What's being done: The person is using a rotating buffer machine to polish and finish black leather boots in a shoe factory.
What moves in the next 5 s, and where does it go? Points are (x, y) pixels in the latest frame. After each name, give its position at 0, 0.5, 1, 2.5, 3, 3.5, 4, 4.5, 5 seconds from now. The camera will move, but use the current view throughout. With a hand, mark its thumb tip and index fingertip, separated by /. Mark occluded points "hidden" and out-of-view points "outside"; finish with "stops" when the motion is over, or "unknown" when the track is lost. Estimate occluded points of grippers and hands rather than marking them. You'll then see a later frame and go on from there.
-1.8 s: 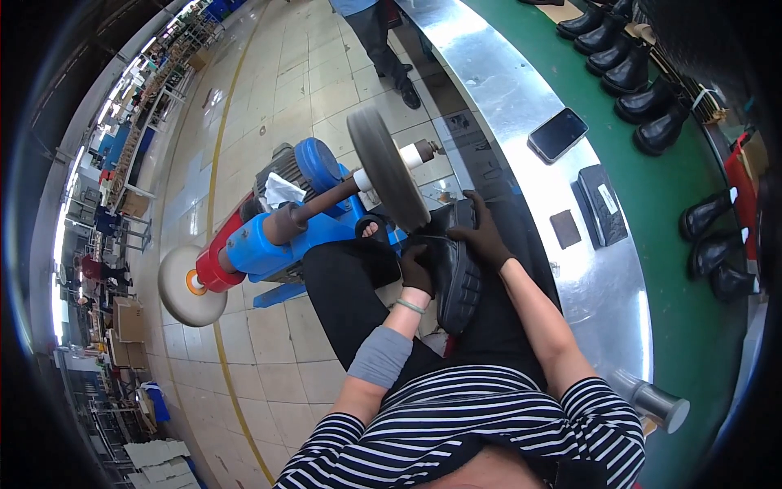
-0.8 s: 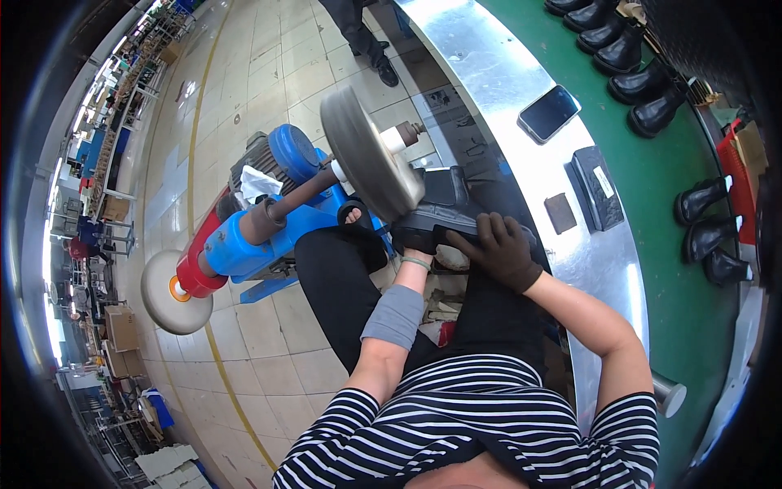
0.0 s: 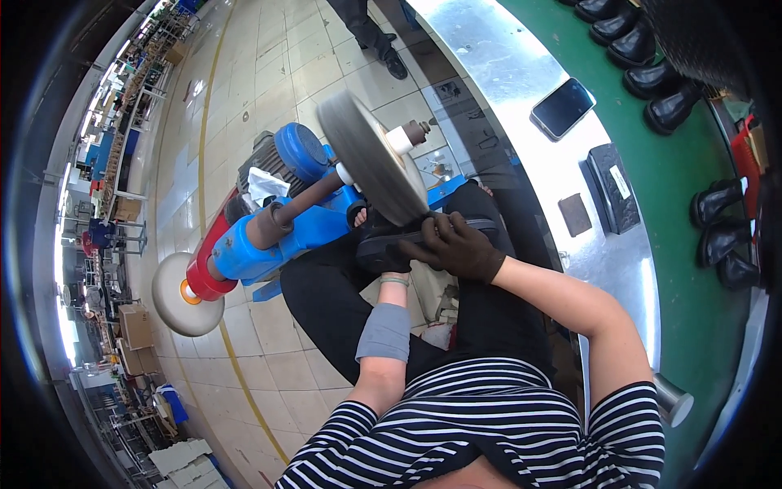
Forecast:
black leather ankle boot: (413, 242) (430, 257) (440, 246) (711, 187) stops
left hand: (371, 227)/(387, 211) (382, 235)/(403, 219) (394, 211)/(418, 197) (356, 221)/(347, 216) (351, 209)/(343, 212) (354, 203)/(350, 205) (351, 200)/(346, 203) (345, 196)/(340, 203) (346, 196)/(340, 200)
right hand: (431, 247)/(405, 241) (467, 289)/(447, 280) (483, 286)/(494, 242) (640, 169)/(651, 160) (638, 171)/(644, 162) stops

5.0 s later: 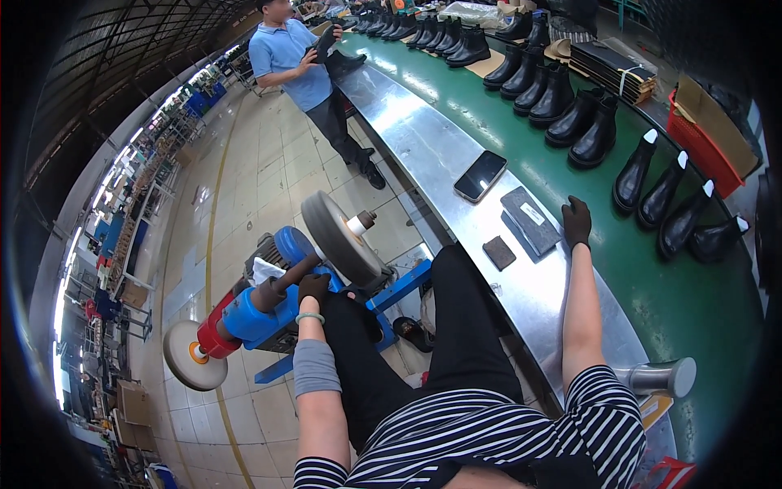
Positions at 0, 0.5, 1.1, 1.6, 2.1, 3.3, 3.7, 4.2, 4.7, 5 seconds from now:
dark polishing wax bar with white label: (530, 220) (530, 220) (530, 220) (530, 220) (526, 213) (384, 281) (378, 284) stops
left hand: (327, 274)/(324, 280) (326, 274)/(325, 280) (325, 275)/(324, 281) (326, 275)/(325, 282) (324, 274)/(323, 280) (401, 279)/(396, 270) (395, 279)/(389, 273) (395, 281)/(387, 275) stops
right hand: (565, 206)/(571, 197) (566, 207)/(571, 197) (565, 207)/(571, 198) (564, 199)/(569, 190) (525, 236)/(544, 209) (396, 302)/(399, 297) (387, 298)/(391, 293) (383, 297)/(388, 293) stops

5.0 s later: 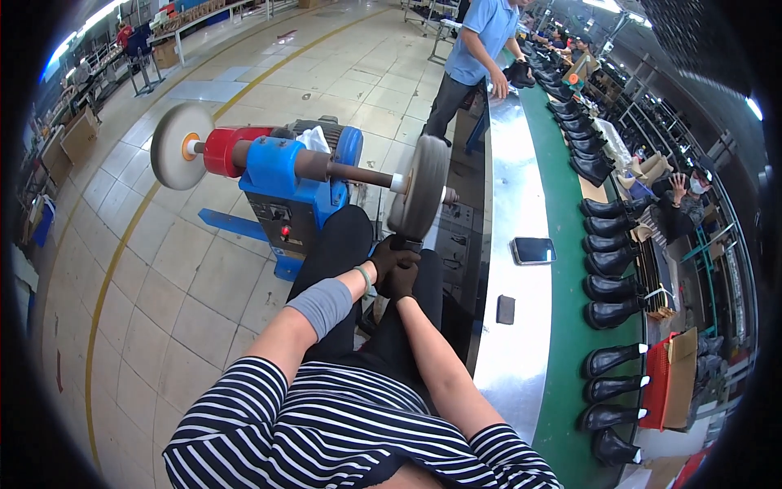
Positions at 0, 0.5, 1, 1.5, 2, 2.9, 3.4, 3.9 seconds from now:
black leather ankle boot: (612, 313) (612, 313) (612, 313) (612, 313) (612, 313) (571, 296) (392, 294) (406, 273)
dark polishing wax bar with white label: (406, 243) (406, 244) (430, 248) (537, 310) (534, 324) stops
left hand: (417, 257)/(411, 244) (417, 256)/(411, 244) (418, 262)/(425, 249) (409, 263)/(415, 264) (392, 265)/(394, 267) (431, 260)/(442, 249) (396, 255)/(403, 253) (395, 240)/(408, 246)
right hand: (388, 257)/(389, 257) (387, 255)/(389, 255) (412, 255)/(414, 252) (517, 312)/(549, 301) (588, 311)/(581, 309) (594, 314)/(605, 305) (421, 240)/(416, 238) (447, 232)/(429, 226)

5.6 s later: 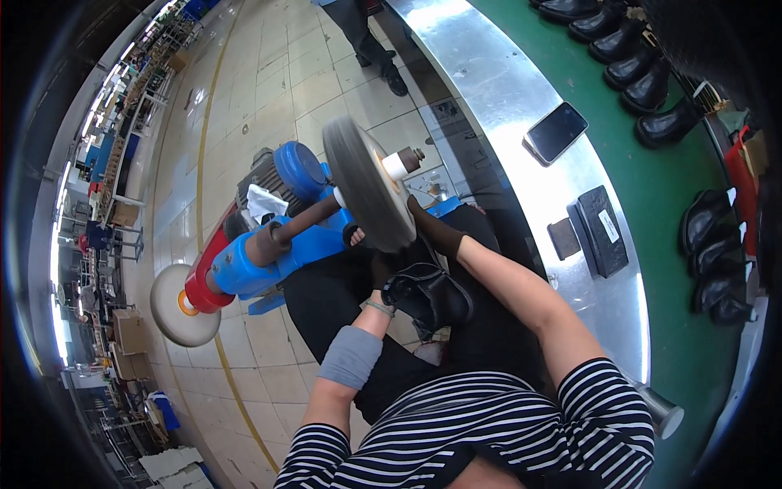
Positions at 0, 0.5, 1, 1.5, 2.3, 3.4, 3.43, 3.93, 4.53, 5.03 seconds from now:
black leather ankle boot: (425, 287) (467, 271) (460, 262) (392, 277) (418, 311) (409, 280) (412, 282) (417, 269) (431, 281) (444, 271)
left hand: (389, 244)/(400, 235) (421, 242)/(426, 237) (390, 226)/(410, 214) (388, 252)/(407, 244) (385, 290)/(414, 282) (399, 255)/(409, 248) (397, 256)/(408, 252) (387, 256)/(403, 251) (406, 280)/(427, 270) (420, 251)/(436, 245)
right hand: (413, 198)/(396, 204) (467, 326)/(470, 281) (463, 299)/(461, 275) (426, 300)/(398, 252) (477, 287)/(488, 250) (421, 234)/(406, 220) (421, 234)/(407, 219) (425, 199)/(414, 211) (423, 228)/(412, 207) (457, 204)/(440, 195)

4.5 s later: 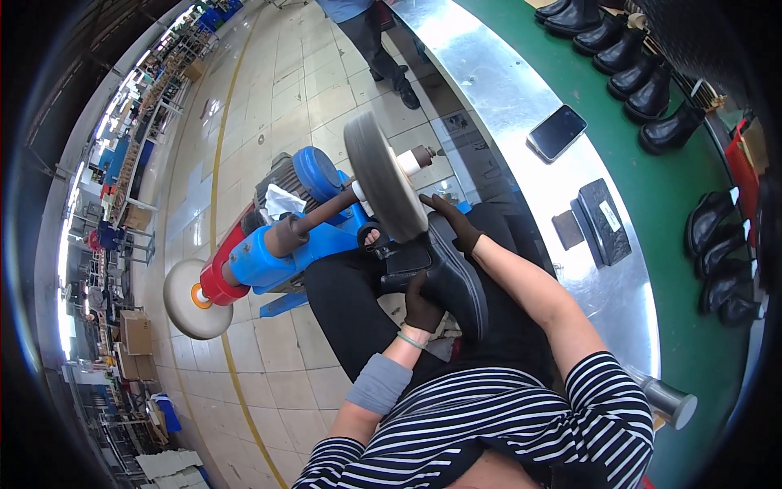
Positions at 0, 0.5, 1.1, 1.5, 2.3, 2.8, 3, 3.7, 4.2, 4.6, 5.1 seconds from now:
black leather ankle boot: (442, 271) (455, 261) (487, 286) (460, 242) (461, 251) (428, 251) (420, 252) (436, 265) (461, 269) (506, 211) (705, 157)
left hand: (418, 272)/(438, 264) (431, 245)/(446, 240) (466, 298)/(474, 293) (435, 244)/(450, 234) (427, 223)/(439, 214) (398, 227)/(408, 216) (388, 230)/(398, 219) (409, 236)/(421, 230) (422, 233)/(435, 225) (467, 238)/(452, 198) (438, 259)/(451, 247)
right hand: (434, 222)/(424, 204) (466, 201)/(451, 194) (507, 269)/(514, 233) (453, 269)/(478, 212) (492, 276)/(486, 243) (468, 262)/(452, 231) (458, 262)/(441, 234) (473, 297)/(480, 256) (485, 313)/(516, 273) (534, 287)/(538, 243) (711, 194)/(694, 161)

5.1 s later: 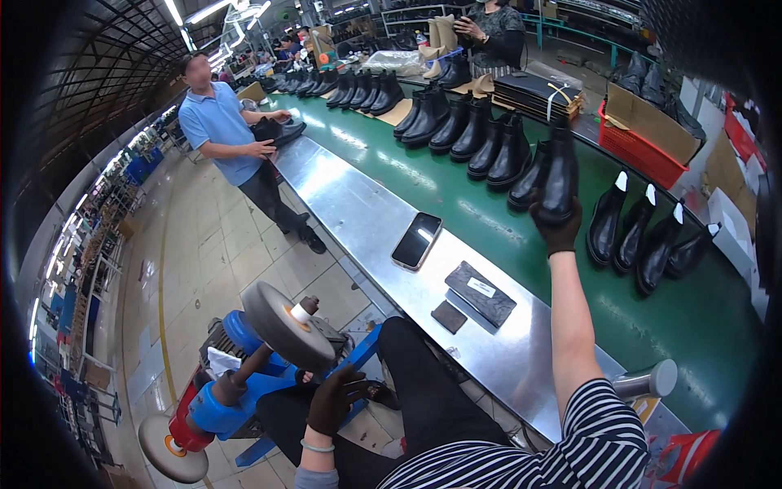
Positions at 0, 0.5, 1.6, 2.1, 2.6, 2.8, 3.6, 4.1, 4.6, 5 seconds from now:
black leather ankle boot: (558, 174) (583, 208) stops
black leather ankle boot: (529, 181) (529, 181) (397, 308) (349, 390) (366, 374) (349, 391) (354, 399) (348, 391) (360, 409) (359, 387)
left hand: (341, 379)/(352, 368) (339, 373)/(353, 373) (358, 346)/(367, 333) (334, 365)/(348, 358) (334, 354)/(345, 344) (320, 365)/(331, 355) (325, 378)/(334, 368) (328, 377)/(337, 369) (337, 371)/(348, 366) (347, 358)/(363, 356)
right hand: (578, 199)/(550, 185) (525, 219)/(535, 211) (439, 263)/(435, 250) (338, 330)/(329, 340) (368, 301)/(344, 318) (339, 316)/(325, 328) (344, 324)/(327, 336) (337, 315)/(328, 322) (357, 357)/(354, 338) (380, 430)/(376, 376)

